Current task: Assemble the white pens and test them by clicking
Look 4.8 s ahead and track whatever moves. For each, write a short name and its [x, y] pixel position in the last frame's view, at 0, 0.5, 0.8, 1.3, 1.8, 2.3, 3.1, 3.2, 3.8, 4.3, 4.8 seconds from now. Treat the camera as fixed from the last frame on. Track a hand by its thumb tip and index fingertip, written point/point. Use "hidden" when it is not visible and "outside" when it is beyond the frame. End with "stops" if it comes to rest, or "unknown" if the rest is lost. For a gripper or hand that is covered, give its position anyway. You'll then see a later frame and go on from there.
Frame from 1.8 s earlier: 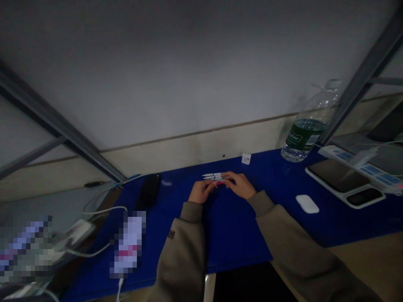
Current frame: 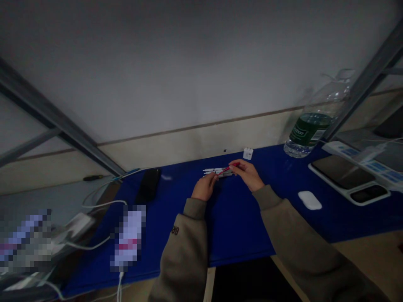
red pen (grip section with refill): [217, 174] [215, 173] [209, 172] [217, 175] [219, 174] [224, 180] [225, 171] [226, 171] [225, 170] [223, 170] [224, 175]
red pen upper barrel: [229, 169] [235, 162] [243, 164] stops
smartphone with white charging cable: [129, 237] [129, 237] [129, 237] [129, 237] [129, 237] [129, 237] [130, 234] [130, 233] [133, 229] [134, 223] [134, 223]
left hand: [218, 177]/[219, 181] [214, 175]/[216, 182] [206, 168]/[214, 181] [221, 176]/[218, 185] [229, 186]/[221, 169] [229, 185]/[217, 164] [144, 228]/[112, 223] [144, 227]/[112, 222] [143, 225]/[119, 215] [221, 172]/[219, 167] [227, 185]/[223, 169]
right hand: [231, 167]/[230, 165] [241, 161]/[238, 161] [243, 165]/[244, 162] [228, 170]/[222, 167] [222, 177]/[216, 176] [220, 182]/[216, 182] [230, 170]/[227, 170] [230, 170]/[228, 170] [229, 169]/[226, 169] [229, 167]/[225, 168] [222, 171]/[222, 181]

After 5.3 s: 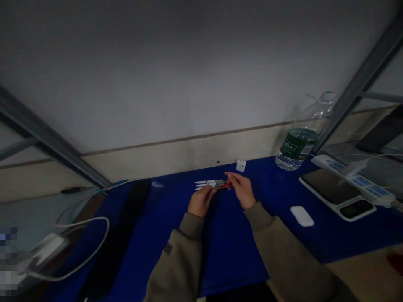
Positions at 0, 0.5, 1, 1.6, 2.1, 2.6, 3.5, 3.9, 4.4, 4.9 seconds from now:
red pen (grip section with refill): [224, 186] [216, 188] [215, 185] [215, 184] [215, 185] stops
left hand: [215, 192]/[217, 189] [208, 186]/[209, 193] [209, 186]/[211, 191] [210, 186]/[211, 187] [210, 185]/[212, 188] stops
right hand: [230, 174]/[224, 173] [221, 183]/[216, 182] [220, 184]/[215, 181] [221, 183]/[216, 181] [221, 183]/[217, 182] [220, 185]/[217, 183] [223, 183]/[218, 178] [222, 185]/[218, 178] [221, 186]/[217, 182] [222, 185]/[218, 182]

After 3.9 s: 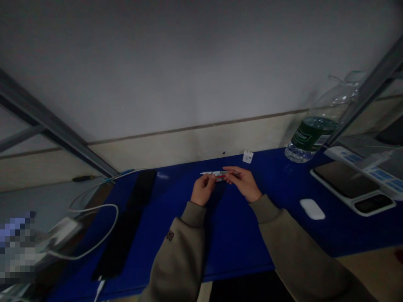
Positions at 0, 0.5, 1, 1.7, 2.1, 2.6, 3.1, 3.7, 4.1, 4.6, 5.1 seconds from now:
red pen upper barrel: [243, 169] [243, 169] [243, 169] [243, 169] [243, 169] [243, 169] [243, 169] [241, 169] [238, 167] [232, 170] [231, 171]
left hand: [216, 175]/[217, 182] [214, 174]/[215, 181] [215, 174]/[215, 181] [219, 180]/[220, 180] [221, 183]/[221, 181] [221, 182]/[220, 179] [225, 185]/[221, 184] [216, 177]/[214, 189] [221, 180]/[214, 191] stops
right hand: [227, 176]/[223, 169] [226, 176]/[223, 173] [227, 175]/[223, 172] [229, 172]/[223, 171] [230, 172]/[224, 170] [231, 171]/[225, 169] [225, 178]/[214, 169] [236, 169]/[233, 162] [239, 170]/[239, 169] [238, 165]/[235, 165] [237, 166]/[233, 165]

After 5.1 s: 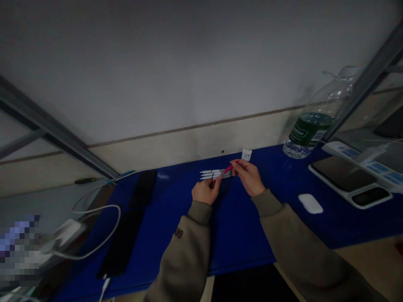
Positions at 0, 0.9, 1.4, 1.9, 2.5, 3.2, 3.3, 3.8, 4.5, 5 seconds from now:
red pen (grip section with refill): [219, 176] [219, 181] [219, 179] [222, 182] [222, 180] [221, 178] [219, 181] [220, 180] [219, 179] [200, 171]
red pen upper barrel: [229, 169] [224, 178] [224, 178] [226, 182] [225, 181] [222, 181] [222, 182] [223, 180] [223, 178] [204, 166]
left hand: [221, 178]/[214, 189] [224, 182]/[218, 181] [222, 181]/[222, 181] [228, 185]/[225, 181] [226, 184]/[224, 179] [225, 183]/[224, 180] [219, 179]/[219, 179] [224, 184]/[224, 182] [222, 183]/[222, 179] [202, 175]/[200, 173]
right hand: [235, 164]/[232, 163] [225, 174]/[222, 174] [224, 175]/[222, 171] [224, 177]/[219, 172] [225, 176]/[220, 169] [224, 177]/[219, 172] [223, 178]/[220, 178] [225, 177]/[228, 185] [226, 174]/[227, 179] [227, 171]/[228, 174]

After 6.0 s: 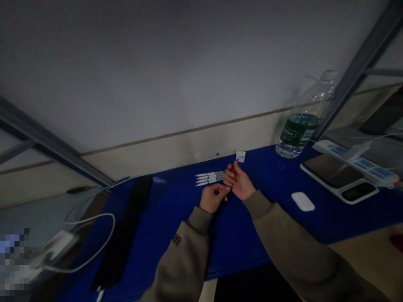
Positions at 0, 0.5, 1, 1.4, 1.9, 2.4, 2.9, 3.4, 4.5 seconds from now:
red pen (grip section with refill): [230, 180] [239, 175] [241, 173] [240, 170] [238, 175] [240, 175] [239, 175] [238, 175] [236, 178]
red pen upper barrel: [236, 170] [250, 167] [252, 165] [252, 164] [249, 167] [251, 167] [250, 167] [249, 167] [246, 168]
left hand: [230, 188]/[228, 194] [207, 180]/[208, 187] [195, 177]/[198, 184] [196, 176]/[198, 184] [214, 182]/[213, 191] stops
right hand: [237, 161]/[228, 170] [259, 161]/[251, 173] [259, 161]/[252, 172] [258, 159]/[253, 170] [255, 160]/[252, 172] [257, 162]/[253, 173] [255, 161]/[252, 173] [254, 161]/[250, 172] [251, 161]/[249, 173]

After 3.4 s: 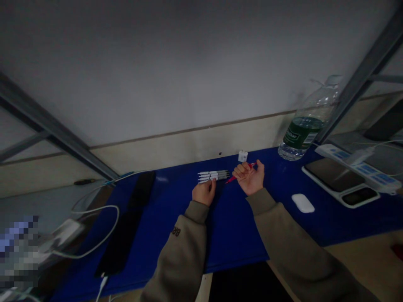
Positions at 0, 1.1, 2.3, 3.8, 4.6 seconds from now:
red pen (grip section with refill): [240, 174] [237, 176] [224, 172] [186, 174] [181, 182]
red pen upper barrel: [251, 166] [248, 167] [233, 167] [188, 169] [184, 176]
left hand: [216, 180]/[214, 189] [218, 181]/[216, 189] [215, 177]/[216, 178] [189, 174]/[187, 174] [183, 183]/[180, 183]
right hand: [256, 160]/[252, 172] [253, 160]/[251, 172] [243, 159]/[231, 165] [213, 187]/[209, 179] [224, 175]/[222, 177]

